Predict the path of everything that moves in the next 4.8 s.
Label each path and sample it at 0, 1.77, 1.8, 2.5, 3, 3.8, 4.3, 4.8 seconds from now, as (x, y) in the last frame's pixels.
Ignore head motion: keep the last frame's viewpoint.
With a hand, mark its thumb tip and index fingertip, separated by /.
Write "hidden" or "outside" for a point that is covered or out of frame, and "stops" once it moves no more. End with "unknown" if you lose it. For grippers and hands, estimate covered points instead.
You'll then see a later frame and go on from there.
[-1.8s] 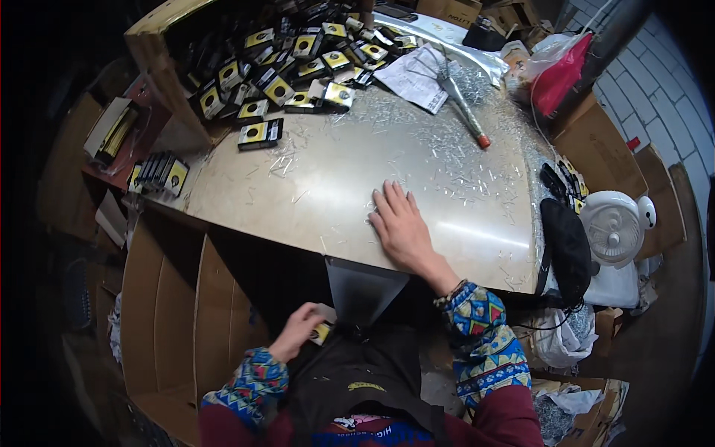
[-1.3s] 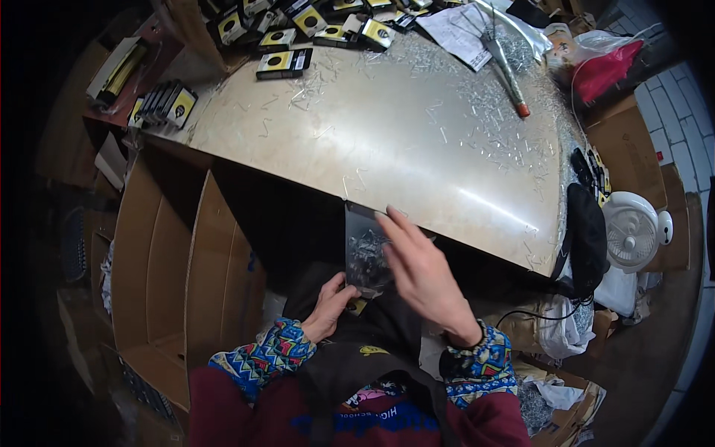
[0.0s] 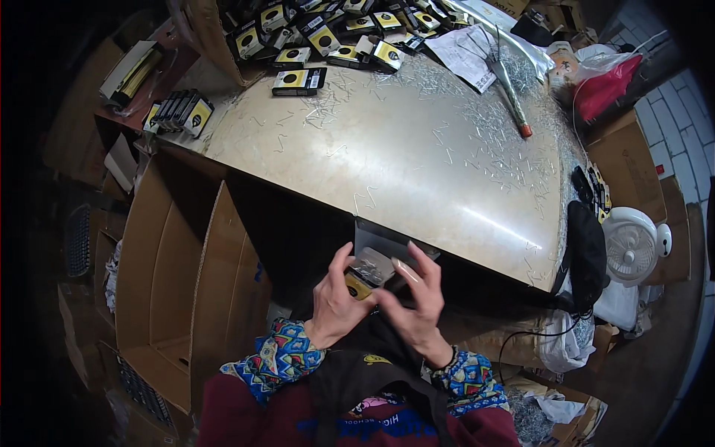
small black and yellow box: (363, 279) (427, 208) (421, 205) (205, 110) stops
small black and yellow box: (298, 80) (298, 80) (298, 80) (306, 91) (302, 214) (357, 309) (345, 312) (367, 275)
bunch of metal paper clips: hidden hidden hidden (451, 150) (431, 175) (369, 293) (345, 315) (374, 266)
left hand: (377, 289)/(350, 246) (398, 221)/(388, 192) (404, 214)/(396, 186) (297, 107)/(295, 78) (293, 191)/(303, 181) (366, 313)/(362, 291) (352, 324)/(344, 282) (378, 293)/(363, 249)
right hand: (378, 283)/(394, 253) (460, 216)/(462, 196) (451, 213)/(453, 192) (450, 166)/(454, 144) (445, 168)/(448, 144) (404, 275)/(390, 262) (372, 309)/(368, 294) (374, 288)/(385, 253)

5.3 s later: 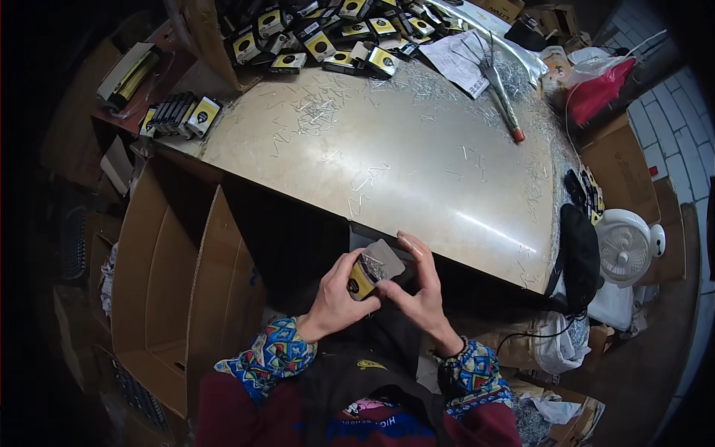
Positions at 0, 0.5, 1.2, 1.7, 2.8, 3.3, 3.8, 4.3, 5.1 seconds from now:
small black and yellow box: (368, 275) (369, 275) (362, 272) (333, 196) (204, 125) stops
small black and yellow box: (382, 61) (382, 61) (382, 61) (382, 61) (395, 124) (379, 138) (348, 311) (359, 305) (342, 278)
bunch of metal paper clips: hidden hidden hidden hidden (457, 173) (426, 183) (378, 220) (365, 297) hidden
left hand: (379, 292)/(363, 249) (376, 286)/(363, 241) (371, 280)/(357, 252) (336, 206)/(311, 170) (372, 149)/(395, 126) (383, 158)/(373, 134) (348, 299)/(353, 289) (371, 315)/(354, 291) (361, 305)/(338, 250)
right hand: (384, 276)/(399, 238) (380, 282)/(385, 264) (374, 276)/(375, 262) (407, 251)/(406, 231) (472, 189)/(476, 166) (443, 185)/(445, 163) (372, 230)/(383, 200) (380, 292)/(369, 275) (369, 275)/(373, 275)

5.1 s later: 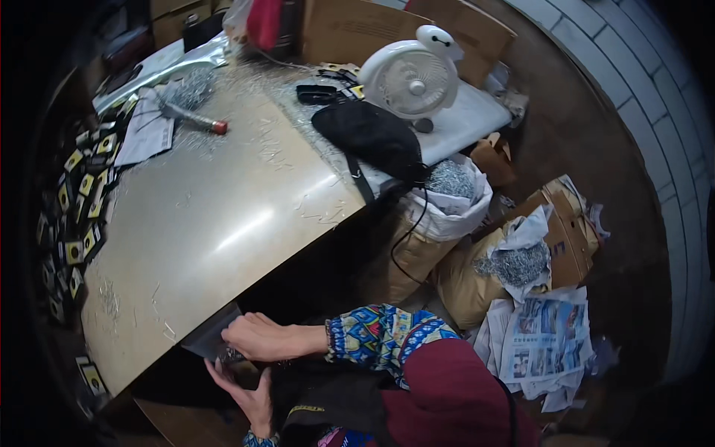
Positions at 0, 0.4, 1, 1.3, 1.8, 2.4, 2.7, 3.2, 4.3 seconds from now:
small black and yellow box: (235, 367) (220, 365) (208, 354) (215, 355) (213, 355) (164, 308) (91, 351) hidden (90, 366)
small black and yellow box: (94, 235) (94, 235) (94, 235) (94, 235) (94, 235) (94, 235) (94, 235) (105, 227) (279, 374)
bunch of metal paper clips: hidden hidden (112, 290) (112, 290) (112, 290) (112, 290) (118, 279) (217, 173) (213, 349)
left hand: (262, 370)/(210, 355) (244, 359)/(197, 345) (246, 339)/(190, 336) (246, 339)/(199, 336) (239, 340)/(208, 340) (185, 302)/(163, 289) (107, 322)/(87, 313) (112, 237)/(103, 221) (270, 363)/(269, 355)
right hand: (236, 350)/(241, 345) (208, 349)/(211, 334) (234, 347)/(213, 335) (232, 345)/(216, 332) (228, 344)/(222, 335) (197, 276)/(188, 266) (122, 288)/(112, 272) (208, 182)/(200, 167) (214, 334)/(197, 314)

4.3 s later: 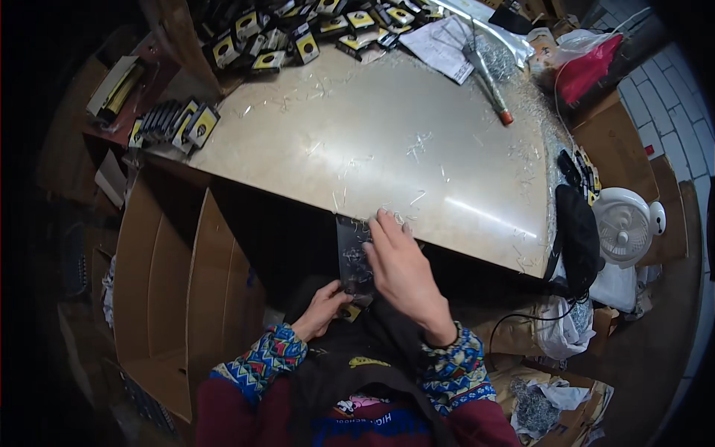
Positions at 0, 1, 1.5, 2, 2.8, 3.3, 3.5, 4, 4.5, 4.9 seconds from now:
small black and yellow box: (352, 310) (332, 298) (357, 264) (356, 254) (365, 255) stops
bunch of metal paper clips: (360, 251) (334, 298) (374, 248) (368, 245) hidden hidden hidden hidden hidden hidden
left hand: (351, 295)/(356, 288) (349, 303)/(325, 264) (375, 282)/(342, 227) (373, 271)/(350, 233) (376, 271)/(356, 226) (377, 268)/(356, 225) (378, 273)/(361, 231) (381, 273)/(357, 236) (374, 270)/(350, 231) (374, 272)/(358, 235)
right hand: (374, 243)/(379, 215) (380, 284)/(373, 268) (394, 247)/(395, 240) (390, 246)/(390, 236) (382, 263)/(380, 245) (382, 262)/(382, 246) (386, 254)/(390, 230) (374, 260)/(371, 241) (381, 252)/(370, 244) (383, 253)/(373, 243)

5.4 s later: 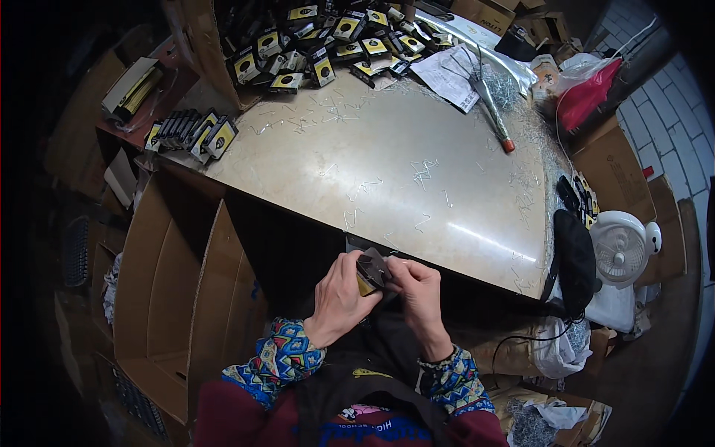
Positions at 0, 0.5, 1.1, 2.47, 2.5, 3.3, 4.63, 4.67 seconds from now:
small black and yellow box: (370, 275) (370, 274) (433, 230) hidden hidden (234, 120) stops
small black and yellow box: hidden hidden hidden (356, 90) (352, 92) (299, 279) (335, 326) (334, 327)
bunch of metal paper clips: hidden hidden hidden (395, 117) (394, 123) (432, 189) (336, 327) (335, 327)
left hand: (374, 290)/(361, 255) (371, 292)/(360, 256) (411, 245)/(397, 206) (348, 107)/(344, 82) (344, 108)/(341, 82) (294, 256)/(299, 253) (344, 336)/(331, 306) (346, 335)/(331, 304)
right hand: (386, 268)/(380, 261) (377, 271)/(377, 261) (457, 235)/(461, 219) (385, 120)/(385, 104) (384, 128)/(384, 111) (448, 173)/(455, 158) (360, 325)/(352, 308) (366, 320)/(358, 304)

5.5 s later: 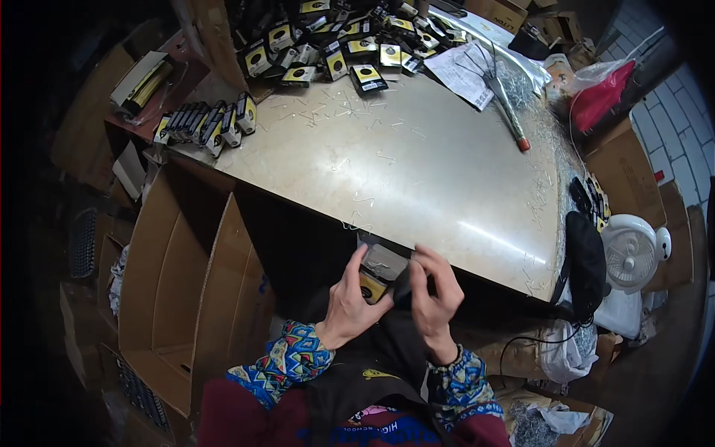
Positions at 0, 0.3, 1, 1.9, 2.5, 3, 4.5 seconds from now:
small black and yellow box: (377, 277) (381, 276) (366, 261) (253, 128) stops
small black and yellow box: (368, 78) (368, 78) (368, 78) (368, 78) (377, 93) (386, 109) (360, 323)
bunch of metal paper clips: hidden hidden hidden hidden (551, 159) (507, 190) (428, 196)
left hand: (391, 295)/(368, 251) (392, 288)/(377, 254) (379, 268)/(362, 243) (268, 133)/(247, 110) (363, 107)/(372, 80) (387, 117)/(380, 104) (363, 310)/(366, 304)
right hand: (403, 268)/(412, 255) (393, 278)/(395, 262) (377, 264)/(375, 254) (323, 113)/(327, 100) (535, 152)/(543, 146) (484, 191)/(493, 174) (384, 323)/(384, 336)

